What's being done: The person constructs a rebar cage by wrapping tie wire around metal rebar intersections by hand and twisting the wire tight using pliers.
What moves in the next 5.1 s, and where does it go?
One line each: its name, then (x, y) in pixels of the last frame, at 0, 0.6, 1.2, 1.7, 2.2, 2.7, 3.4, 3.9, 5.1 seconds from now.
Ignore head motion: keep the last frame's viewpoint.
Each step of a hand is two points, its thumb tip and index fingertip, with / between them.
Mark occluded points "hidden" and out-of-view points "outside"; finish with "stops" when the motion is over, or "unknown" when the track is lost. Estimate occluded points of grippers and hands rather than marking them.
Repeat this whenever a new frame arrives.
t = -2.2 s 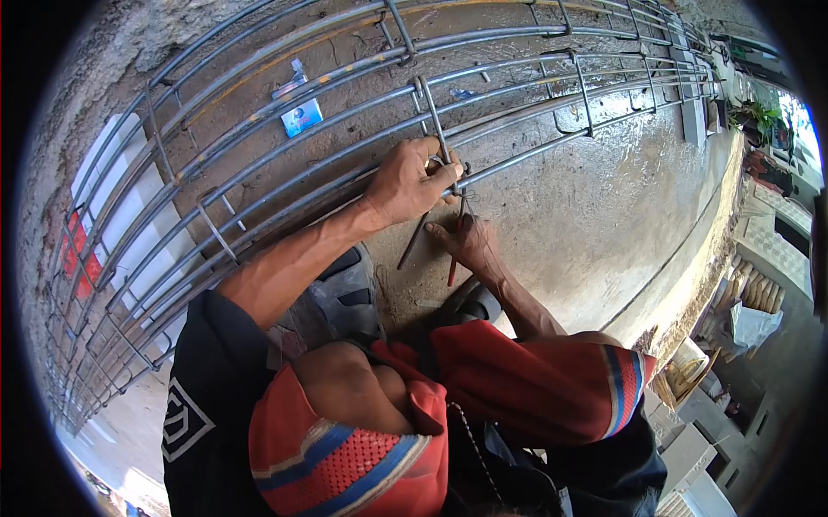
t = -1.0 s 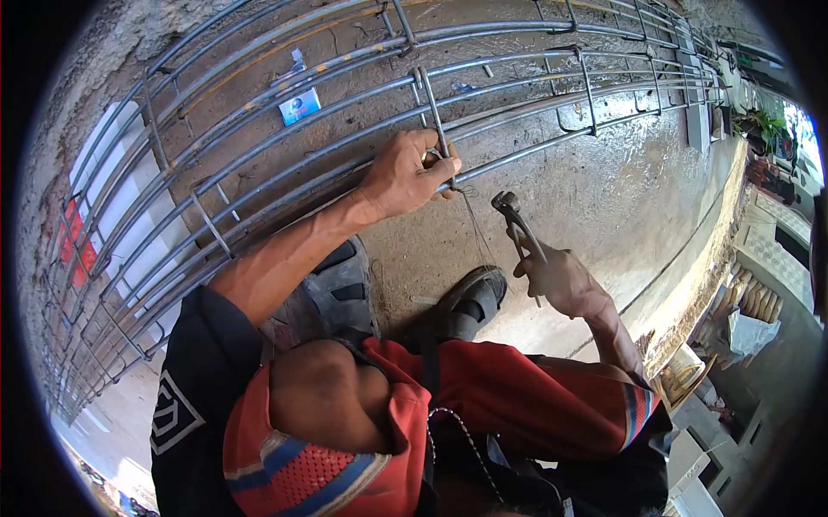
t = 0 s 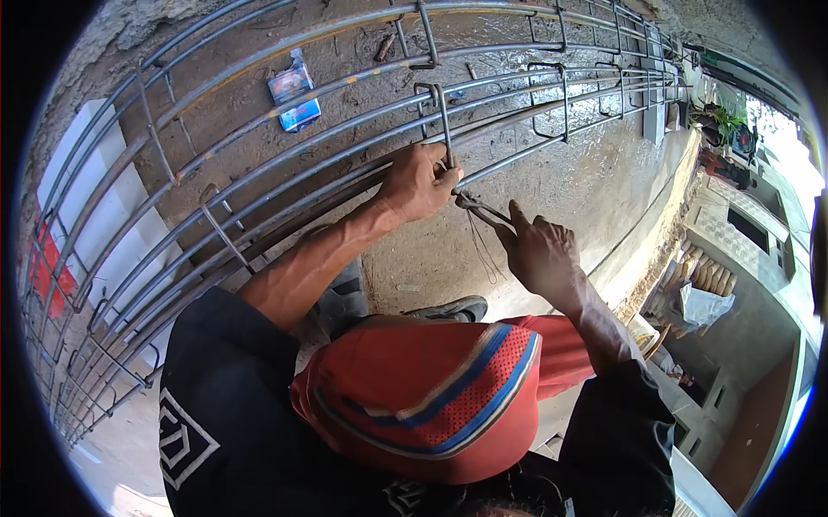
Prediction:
red-handled pincer pliers: (502, 225) (507, 228) (512, 233) (506, 232) (504, 234) (508, 226) (504, 226) (504, 223) (494, 242)
thin tie wire: (470, 217) (461, 207) (462, 208) (457, 200) (463, 207) (460, 202) (466, 208) (463, 201) (472, 215)
right hand: (504, 233)/(520, 207) (488, 221)/(514, 262) (520, 259)/(533, 211) (512, 238)/(500, 247) (520, 271)/(520, 222) (535, 256)/(524, 205) (523, 244)/(529, 208) (519, 240)/(521, 203) (491, 229)/(471, 257)

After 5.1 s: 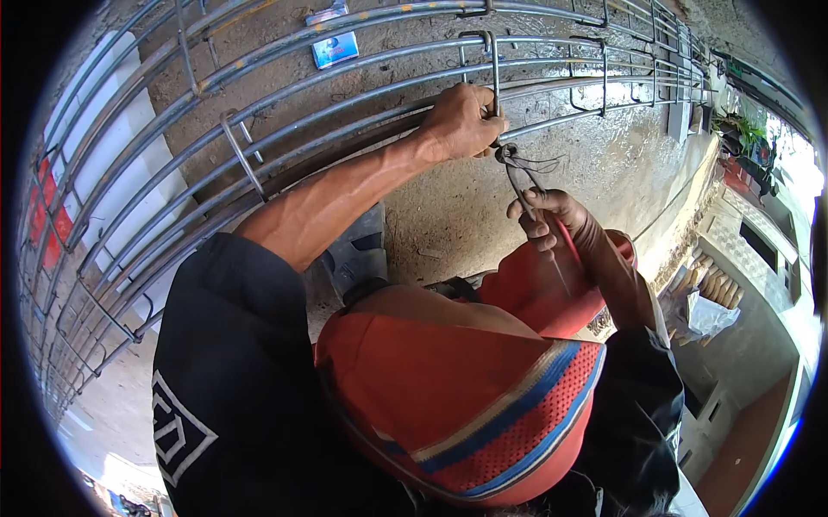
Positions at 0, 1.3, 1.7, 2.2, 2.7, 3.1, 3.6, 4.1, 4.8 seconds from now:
red-handled pincer pliers: (533, 200) (540, 195) (547, 198) (546, 189) (541, 189) (533, 206) (549, 219) (547, 204) (541, 197)
thin tie wire: (520, 160) (502, 151) (501, 149) (503, 150) (494, 170) (502, 152) stops
left hand: (504, 124)/(497, 127) (503, 122)/(495, 125) (505, 125)/(496, 126) (505, 124)/(497, 127) (500, 123)/(490, 128) (504, 126)/(494, 127) (552, 188)/(568, 191) (546, 161)/(555, 187) (559, 170)/(566, 179)
right hand: (531, 186)/(508, 214) (560, 181)/(525, 225) (550, 229)/(561, 189) (556, 208)/(577, 172) (549, 211)/(548, 207) (544, 209)/(518, 237) (555, 207)/(539, 252) (565, 248)/(601, 218) (563, 222)/(576, 254)

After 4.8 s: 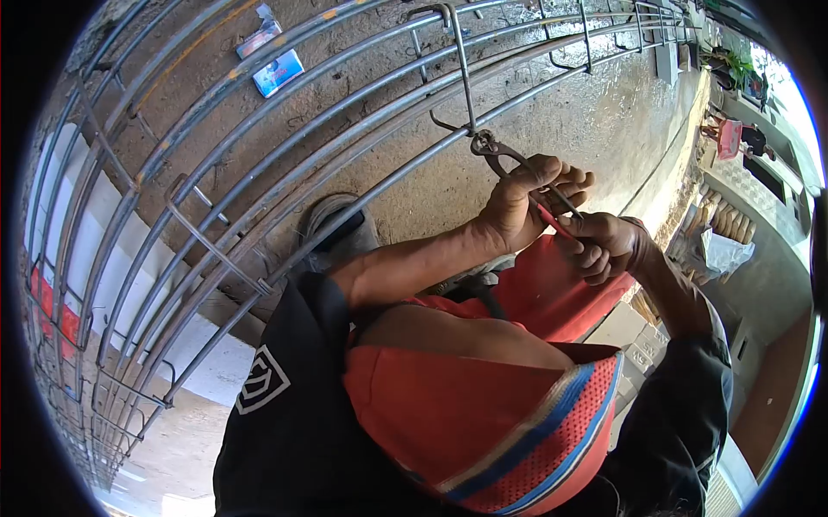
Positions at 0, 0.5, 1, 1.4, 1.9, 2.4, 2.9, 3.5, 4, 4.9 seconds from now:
red-handled pincer pliers: (536, 191) (543, 203) (550, 206) (538, 193) (536, 174) (533, 201) (546, 197) (541, 189) (552, 203) (546, 187)
thin tie wire: (480, 140) (487, 141) (487, 141) (487, 141) (481, 145) (457, 143) (469, 146) (471, 153) (475, 153) (482, 147)
left hand: (552, 160)/(561, 167) (556, 175)/(569, 189) (564, 189)/(574, 190) (543, 171)/(556, 176) (541, 172)/(555, 169) (539, 159)/(529, 174) (536, 162)/(538, 172) (525, 138)/(522, 156) (538, 139)/(531, 163) (535, 135)/(548, 167)
right hand: (563, 214)/(582, 247) (575, 235)/(557, 247) (595, 240)/(582, 239) (586, 225)/(570, 218) (596, 200)/(581, 176) (562, 229)/(550, 203) (572, 226)/(554, 194) (564, 233)/(554, 176) (572, 271)/(569, 187) (597, 215)/(570, 168)

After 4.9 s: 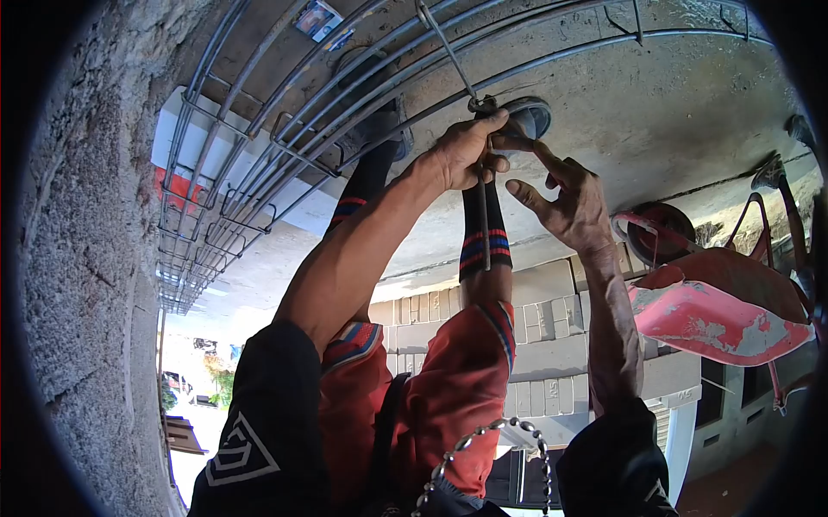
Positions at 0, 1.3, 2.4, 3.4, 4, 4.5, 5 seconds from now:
red-handled pincer pliers: (494, 155) (514, 164) (532, 242) (497, 170) (450, 79) stops
left hand: (508, 109)/(520, 134) (526, 114)/(532, 141) (456, 141)/(514, 193) (397, 146)/(411, 130) (435, 127)/(444, 111) (446, 14)/(388, 6) (438, 32)/(407, 12)
right hand: (507, 193)/(537, 141) (530, 213)/(562, 176) (538, 318)/(506, 322) (564, 224)/(527, 189) (470, 162)/(463, 114) (556, 103)/(549, 88) (581, 85)/(565, 68)

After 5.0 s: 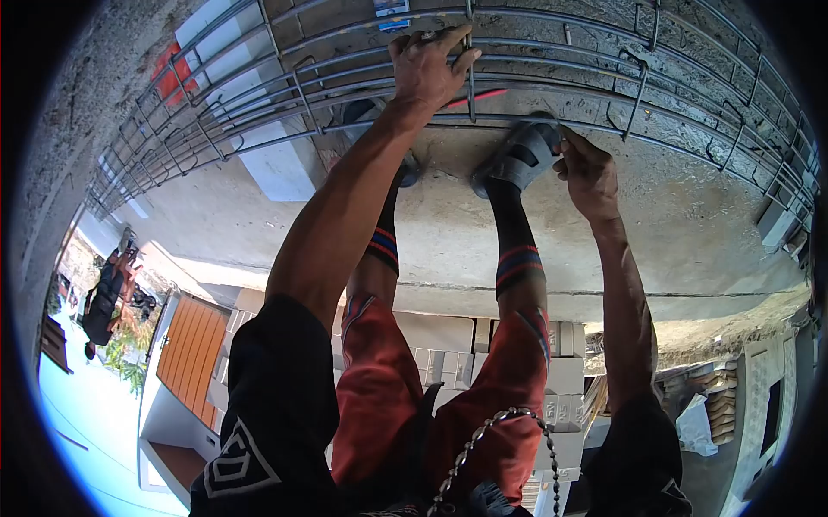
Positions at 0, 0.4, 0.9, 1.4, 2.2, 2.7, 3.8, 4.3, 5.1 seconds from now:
left hand: (480, 56)/(468, 31) (458, 46)/(449, 28) (453, 32)/(438, 25) (456, 38)/(455, 28) (467, 53)/(463, 40) (461, 47)/(463, 40) (467, 39)/(455, 28) (461, 32)/(463, 5) (380, 66)/(382, 51)
right hand: (563, 142)/(557, 127) (529, 87)/(525, 82) (484, 60)/(485, 51) (478, 41)/(473, 44) (467, 16)/(461, 51) (478, 50)/(465, 30) (480, 45)/(476, 37) (481, 51)/(476, 48) (461, 39)/(467, 55)

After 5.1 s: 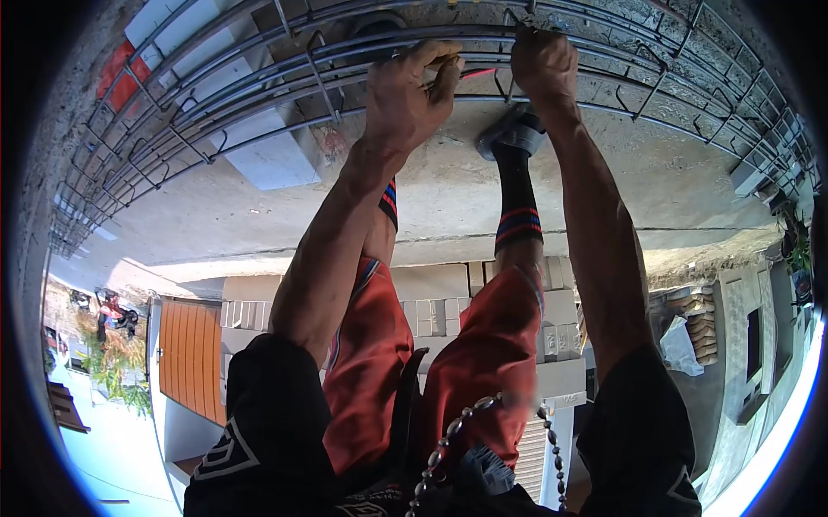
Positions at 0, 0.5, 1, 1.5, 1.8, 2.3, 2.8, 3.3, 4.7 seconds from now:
red-handled pincer pliers: (463, 78) (463, 78) (463, 78) (468, 77) (460, 79) (502, 163) (555, 81) (563, 81) (577, 77)
left hand: (456, 62)/(458, 46) (449, 112)/(446, 95) (456, 131)/(449, 124) (440, 88)/(439, 94) (448, 86)/(441, 84) (486, 145)/(488, 144) (543, 79)/(552, 93) (547, 66)/(558, 72) (580, 64)/(574, 51)
right hand: (522, 33)/(521, 47) (527, 14)/(533, 37) (553, 33)/(531, 43) (486, 95)/(487, 78) (487, 89)/(491, 74) (530, 175)/(533, 158) (609, 96)/(607, 91) (615, 97)/(614, 92) (600, 109)/(606, 82)

